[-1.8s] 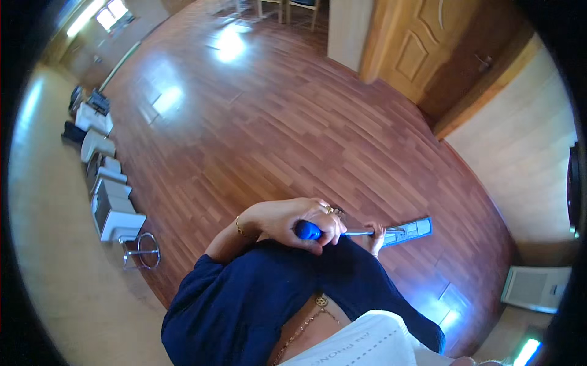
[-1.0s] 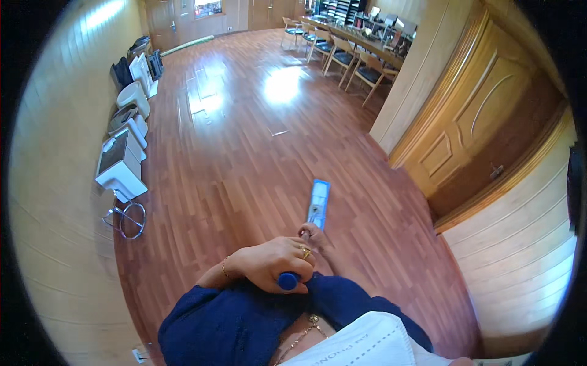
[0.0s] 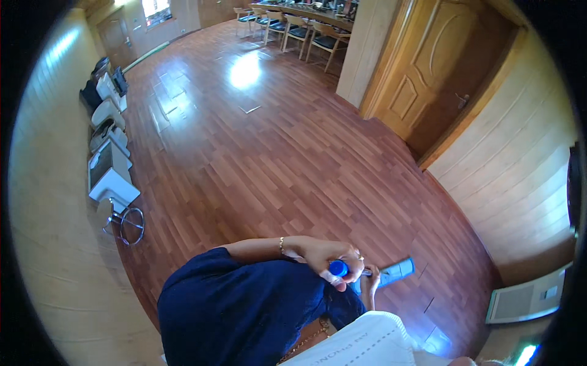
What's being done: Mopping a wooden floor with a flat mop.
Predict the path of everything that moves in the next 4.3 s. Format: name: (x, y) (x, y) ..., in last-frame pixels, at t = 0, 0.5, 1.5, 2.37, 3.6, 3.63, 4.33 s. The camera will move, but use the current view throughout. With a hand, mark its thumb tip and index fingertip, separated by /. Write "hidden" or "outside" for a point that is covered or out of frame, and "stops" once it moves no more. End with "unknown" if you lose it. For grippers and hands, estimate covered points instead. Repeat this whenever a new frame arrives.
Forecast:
flat mop with blue head and metal handle: (366, 272) (347, 294) (285, 222) (297, 225) (220, 202) (220, 204) (198, 230)
left hand: (340, 290)/(339, 280) (316, 289)/(314, 281) (318, 301)/(331, 278) (330, 265)/(326, 260) (239, 204)/(231, 204) (238, 204)/(231, 206) (216, 233)/(213, 231)
right hand: (362, 269)/(364, 268) (345, 291)/(348, 288) (357, 330)/(402, 276) (343, 357)/(359, 330) (232, 229)/(225, 223) (232, 229)/(224, 224) (235, 245)/(222, 241)

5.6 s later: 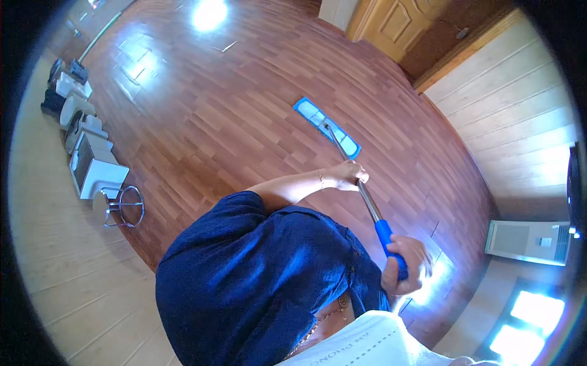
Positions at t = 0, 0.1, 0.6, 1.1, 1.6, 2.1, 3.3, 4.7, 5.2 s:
flat mop with blue head and metal handle: (360, 186) (373, 194) (391, 213) (307, 238) (229, 287) (222, 316) (245, 341) (263, 306) (218, 270)
left hand: (361, 187)/(355, 182) (371, 197)/(367, 191) (392, 221)/(381, 213) (320, 225)/(308, 223) (244, 260)/(241, 260) (230, 282)/(228, 284) (244, 301)/(248, 308) (277, 268)/(276, 262) (230, 241)/(224, 235)
right hand: (392, 256)/(397, 245) (420, 274)/(418, 257) (501, 282)/(483, 270) (429, 283)/(416, 273) (287, 338)/(288, 328) (255, 358)/(261, 346) outside outside (263, 333)/(262, 324)

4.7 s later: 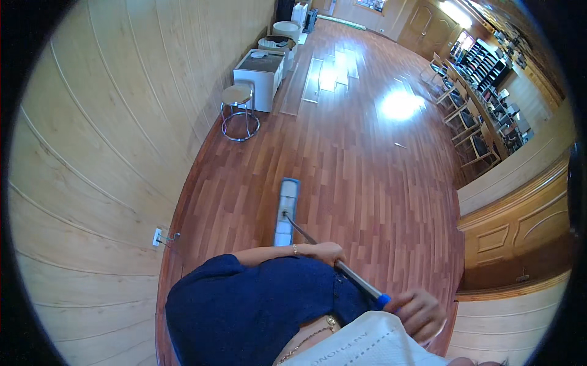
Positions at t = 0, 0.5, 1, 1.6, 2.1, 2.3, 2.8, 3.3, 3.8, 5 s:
flat mop with blue head and metal handle: (340, 264) (324, 218) (310, 181) (279, 241) (272, 234) (286, 228) (316, 253) (327, 323) outside (269, 347)
left hand: (333, 269)/(336, 265) (321, 222)/(322, 216) (324, 229)/(320, 197) (261, 284)/(239, 277) (204, 233)/(197, 234) (227, 220)/(220, 220) (291, 226)/(284, 226) (330, 302)/(328, 301) outside/(337, 362) outside
right hand: (409, 346)/(401, 342) (344, 271)/(353, 265) (306, 202)/(308, 198) (266, 242)/(269, 234) (268, 236)/(277, 232) (282, 234)/(289, 231) (315, 255)/(319, 256) (323, 312)/(326, 313) (314, 350)/(311, 356) (269, 316)/(273, 313)

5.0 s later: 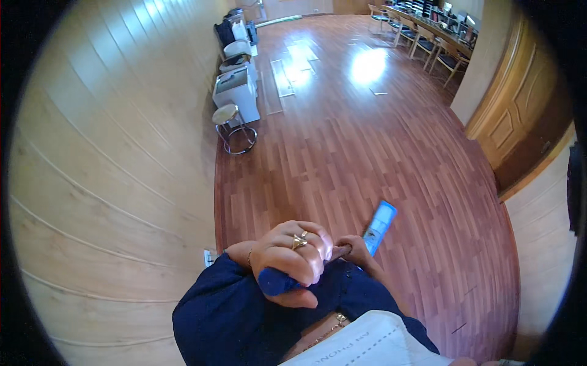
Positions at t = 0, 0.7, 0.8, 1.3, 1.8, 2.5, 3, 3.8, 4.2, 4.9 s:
flat mop with blue head and metal handle: (343, 250) (391, 264) (403, 273) (415, 293) (406, 240) (340, 177) (349, 157) (297, 151) (309, 140) (348, 119)
left hand: (316, 303)/(307, 284) (371, 301)/(369, 276) (388, 293)/(388, 273) (401, 293)/(404, 285) (392, 270)/(383, 258) (347, 225)/(331, 208) (338, 175)/(323, 166) (319, 151)/(304, 146) (324, 149)/(315, 144) (345, 106)/(339, 105)
right hand: (335, 251)/(337, 248) (378, 261)/(380, 260) (392, 268)/(396, 267) (409, 291)/(413, 293) (384, 245)/(390, 248) (328, 200)/(335, 202) (345, 182)/(348, 182) (290, 170)/(295, 170) (300, 159)/(305, 155) (338, 136)/(342, 139)

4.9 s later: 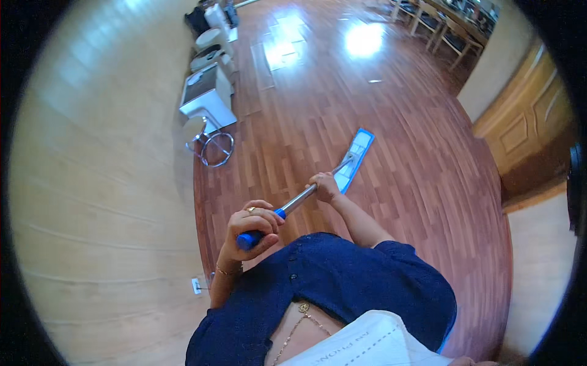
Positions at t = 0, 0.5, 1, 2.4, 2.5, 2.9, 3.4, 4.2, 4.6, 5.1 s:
flat mop with blue head and metal handle: (310, 190) (361, 206) (364, 219) (242, 136) (247, 134) (309, 135) (394, 201) (389, 284) (393, 279) (412, 237)
left hand: (280, 237)/(269, 236) (317, 192)/(306, 189) (331, 191)/(330, 186) (219, 150)/(205, 141) (214, 147)/(204, 136) (265, 142)/(259, 132) (348, 194)/(354, 183) (381, 247)/(389, 246) (378, 252)/(386, 248) (382, 241)/(385, 234)
right hand: (307, 187)/(314, 189) (354, 208)/(361, 214) (365, 219)/(371, 225) (246, 159)/(252, 156) (255, 156)/(258, 153) (308, 148)/(316, 149) (384, 201)/(388, 206) (381, 285)/(380, 289) (388, 280)/(387, 285) (410, 240)/(412, 239)

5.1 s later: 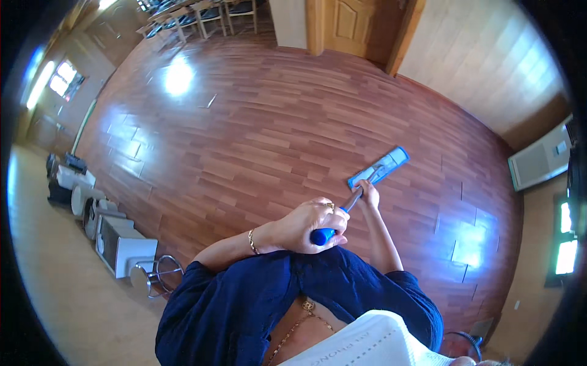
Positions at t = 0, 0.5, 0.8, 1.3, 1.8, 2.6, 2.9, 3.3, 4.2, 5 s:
flat mop with blue head and metal handle: (356, 196) (272, 195) (252, 221) (276, 211) (260, 207) (200, 235) (202, 244) (247, 215) (378, 232) (272, 132)
left hand: (342, 243)/(338, 237) (305, 263)/(287, 257) (305, 284)/(278, 271) (298, 211)/(295, 208) (279, 203)/(275, 202) (219, 229)/(214, 228) (221, 237)/(218, 236) (270, 215)/(264, 212) (373, 240)/(377, 232) (289, 140)/(287, 138)
right hand: (356, 190)/(357, 187) (280, 198)/(281, 193) (262, 218)/(258, 207) (324, 272)/(332, 246) (304, 257)/(312, 246) (213, 251)/(216, 241) (220, 251)/(220, 248) (293, 250)/(291, 229) (410, 318)/(419, 305) (281, 153)/(288, 154)

